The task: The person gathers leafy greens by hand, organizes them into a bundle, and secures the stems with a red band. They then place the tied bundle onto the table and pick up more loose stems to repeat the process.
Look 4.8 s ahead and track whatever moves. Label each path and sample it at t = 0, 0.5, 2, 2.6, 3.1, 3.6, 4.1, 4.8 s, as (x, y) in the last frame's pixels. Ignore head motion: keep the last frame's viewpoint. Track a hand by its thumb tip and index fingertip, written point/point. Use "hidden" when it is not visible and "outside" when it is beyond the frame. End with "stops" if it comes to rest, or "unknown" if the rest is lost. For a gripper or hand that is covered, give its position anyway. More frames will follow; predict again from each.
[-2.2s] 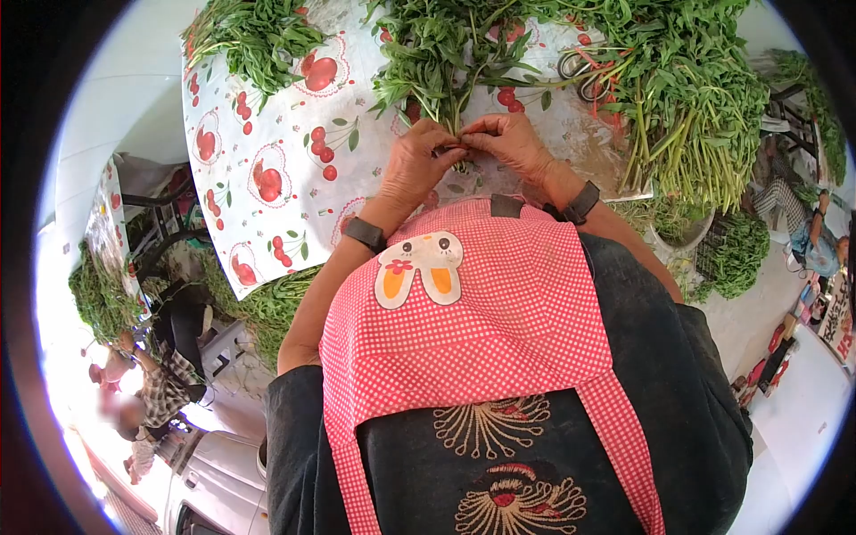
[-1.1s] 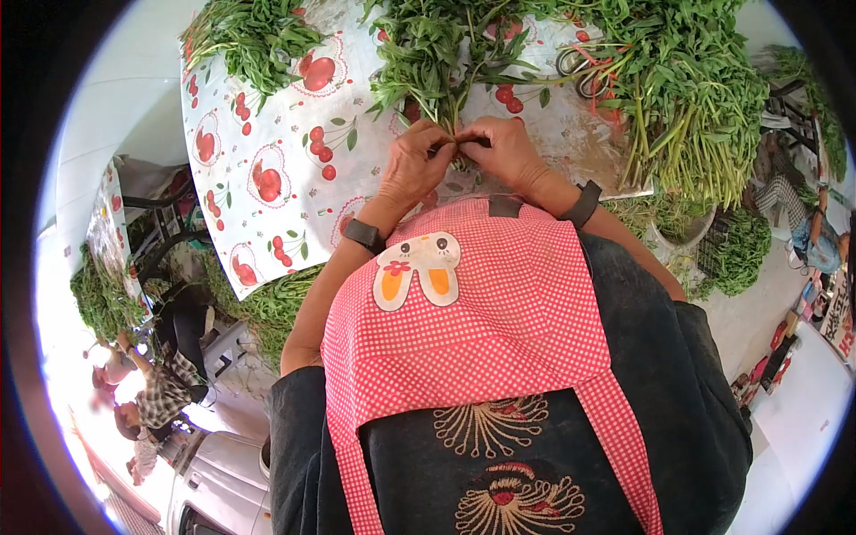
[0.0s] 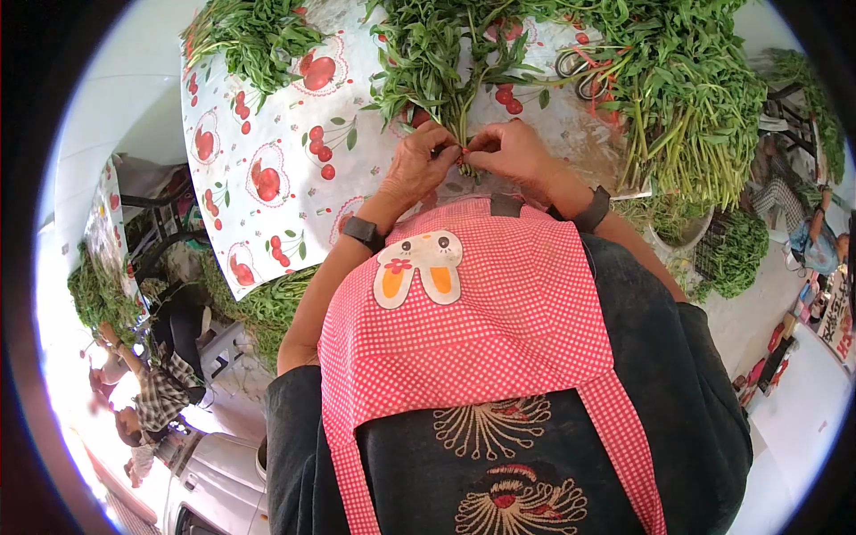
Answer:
left hand: (456, 150)/(453, 148) (455, 149)/(454, 148) (453, 161)/(451, 156) (446, 160)/(449, 152) (453, 148)/(457, 135) (456, 142)/(462, 138) (446, 132)/(454, 142) (454, 144)/(471, 147)
right hand: (475, 157)/(473, 148) (472, 153)/(467, 156) (490, 168)/(493, 163) (491, 144)/(491, 147) (488, 125)/(484, 126) (484, 126)/(482, 129) (477, 130)/(476, 132) (474, 138)/(476, 145)

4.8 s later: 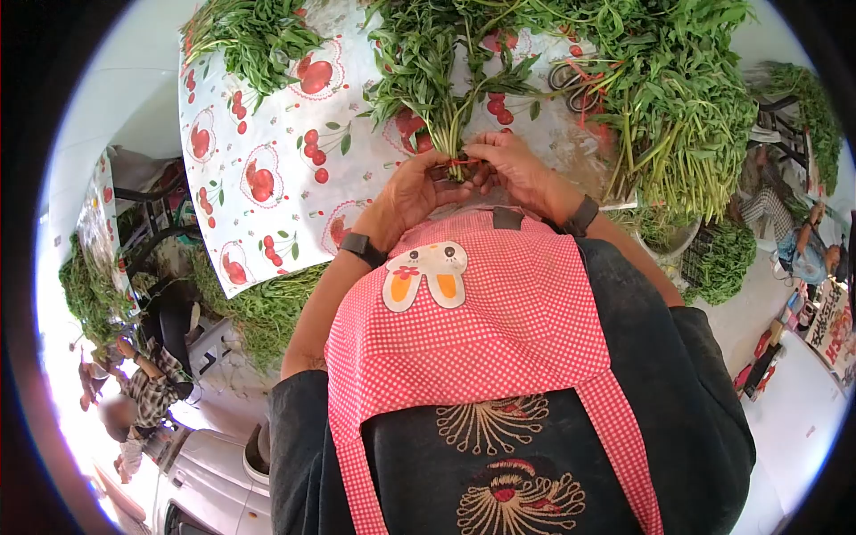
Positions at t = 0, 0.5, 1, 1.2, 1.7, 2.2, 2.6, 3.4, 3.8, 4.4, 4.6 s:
bundle of leafy greens: (431, 80) (429, 83) (428, 82) (425, 82) (433, 89) (440, 94) (435, 93) (519, 57) (397, 28) (385, 158) (383, 109)
red band: (457, 162) (456, 165) (450, 163) (446, 165) (452, 170) (456, 179) (442, 180) hidden hidden (466, 54) (406, 2)
left hand: (446, 153)/(463, 157) (445, 156)/(461, 157) (442, 162)/(460, 167) (439, 167)/(452, 170) (441, 169)/(441, 163) (447, 187)/(443, 170) (441, 179)/(441, 168) (367, 163)/(373, 152) (441, 208)/(446, 189) (417, 137)/(398, 113) (407, 101)/(388, 89)
right hand: (465, 148)/(467, 155) (461, 156)/(465, 164) (461, 166)/(459, 155) (460, 172)/(460, 157) (463, 177)/(465, 168) (471, 186)/(468, 179) (461, 184)/(457, 176) (506, 92)/(489, 75) (464, 106)/(477, 95) (449, 90)/(424, 9) (418, 85)/(455, 10)

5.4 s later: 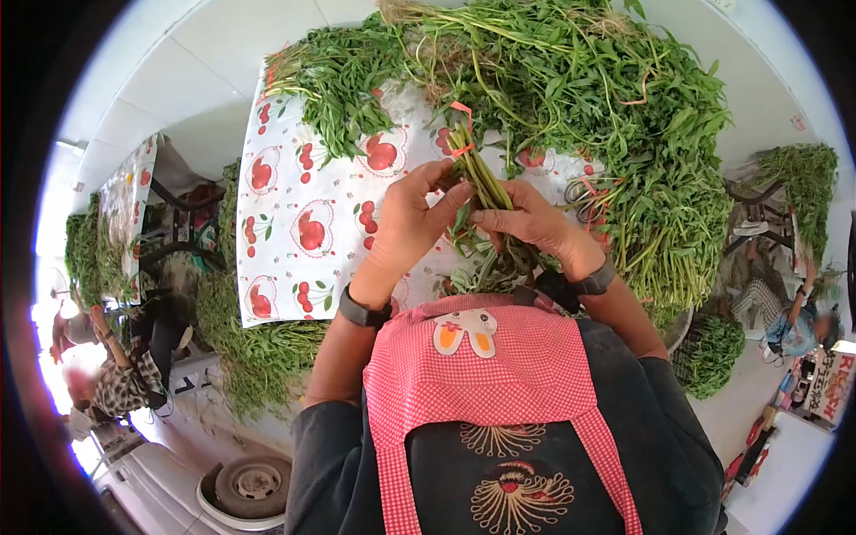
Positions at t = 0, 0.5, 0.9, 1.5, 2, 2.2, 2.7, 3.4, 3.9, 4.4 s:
bundle of leafy greens: (498, 210) (501, 223) (501, 223) (505, 239) (507, 245) (504, 242) (501, 243) (515, 247) stops
red band: (463, 150) (452, 169) (458, 170) (463, 185) (467, 188) (463, 185) (459, 182) (467, 190) (476, 195) (476, 199)
left hand: (458, 185)/(460, 174) (420, 179)/(411, 192) (464, 196)/(469, 179) (468, 191)/(490, 193) (469, 193)/(494, 198) (467, 189)/(487, 188) (465, 189)/(482, 179) (476, 201)/(487, 188) (481, 206)/(492, 193) (486, 210)/(499, 201)
right hand: (475, 222)/(470, 221) (477, 228)/(481, 219) (477, 233)/(474, 220) (497, 172)/(470, 150) (495, 178)/(484, 166) (498, 195)/(491, 186) (491, 208)/(490, 194) (499, 208)/(499, 195) (506, 210)/(496, 215) (506, 212)/(493, 228)

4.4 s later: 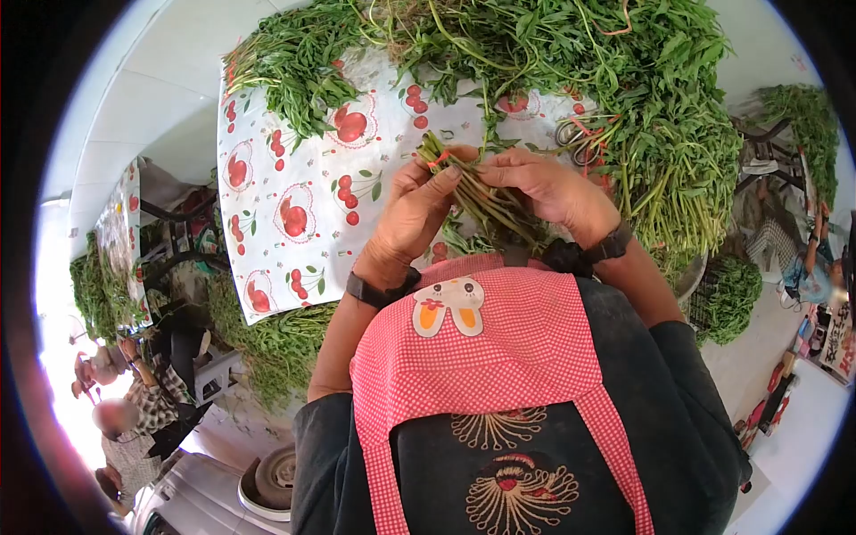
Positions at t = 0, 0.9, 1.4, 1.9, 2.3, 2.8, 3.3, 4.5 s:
bundle of leafy greens: (492, 210) (459, 185) (452, 199) (428, 202) (418, 183) (350, 188) (323, 184) (300, 212)
red band: (440, 156) (392, 142) (378, 156) (318, 167) (276, 178) (232, 192) (234, 187) (210, 234)
left hand: (452, 167)/(468, 155) (408, 144)/(420, 133) (398, 129)/(416, 131) (379, 128)/(399, 133) (298, 116)/(320, 116) (260, 146)/(281, 152) (268, 141)/(289, 151) (245, 190)/(251, 194)
right hand: (478, 166)/(467, 186) (461, 218)/(450, 203) (445, 148)/(428, 117) (398, 163)/(375, 119) (443, 212)/(431, 204) (421, 203)/(413, 200) (346, 211)/(341, 157) (457, 166)/(459, 155)

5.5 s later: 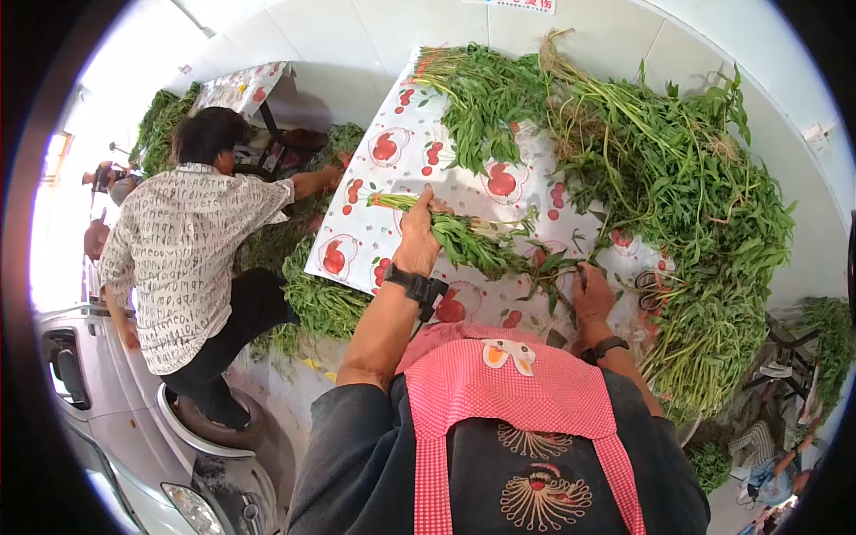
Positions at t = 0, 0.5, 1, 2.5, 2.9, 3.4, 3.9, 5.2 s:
bundle of leafy greens: (459, 233) (435, 218) (403, 188) (455, 133) (458, 128) (462, 124) (466, 116) (480, 112)
red band: (374, 199) (350, 192) hidden (377, 108) (386, 101) hidden hidden hidden
left hand: (427, 188)/(429, 197) (393, 173)/(394, 183) (354, 148)/(364, 159) (421, 106)/(429, 112) (423, 100)/(430, 107) (439, 99)/(435, 104) (442, 95)/(440, 104) (476, 89)/(430, 83)

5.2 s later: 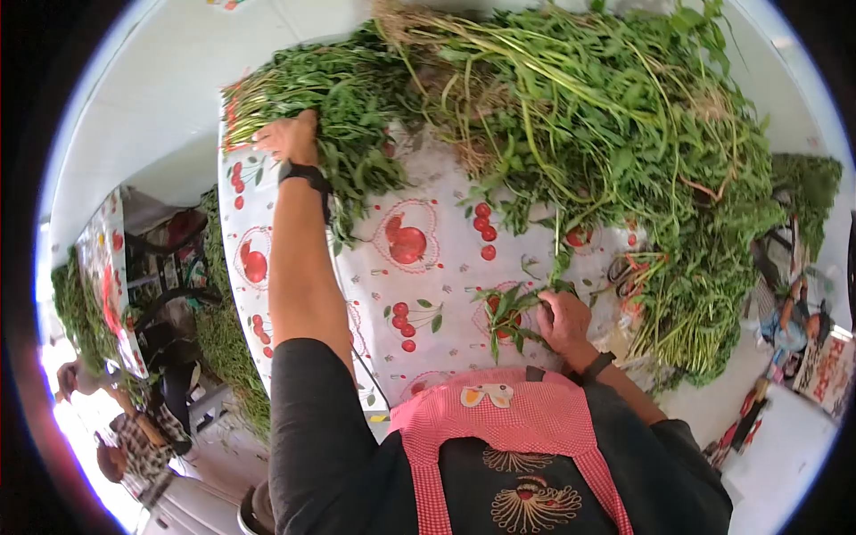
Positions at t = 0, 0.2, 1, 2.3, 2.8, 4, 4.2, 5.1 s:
bundle of leafy greens: (330, 150) (326, 159) (309, 174) stops
handful of loose green stems: hidden hidden hidden hidden (685, 251) (509, 362) (476, 369) (488, 397)
loose red string: hidden hidden hidden hidden hidden (527, 336) (545, 332) (504, 337)
left hand: (310, 112)/(252, 141) (301, 115)/(257, 130) (455, 326)/(445, 303) (457, 327)/(447, 305) (456, 326)/(447, 304) (469, 330)/(495, 345) (431, 334)/(459, 349) (489, 373)/(496, 380)
right hand: (544, 306)/(545, 294) (546, 307)/(547, 296) (570, 335)/(570, 326) (668, 267)/(657, 250) (679, 253)/(682, 238) (591, 297)/(591, 280) (630, 278)/(629, 267) (529, 332)/(517, 329)

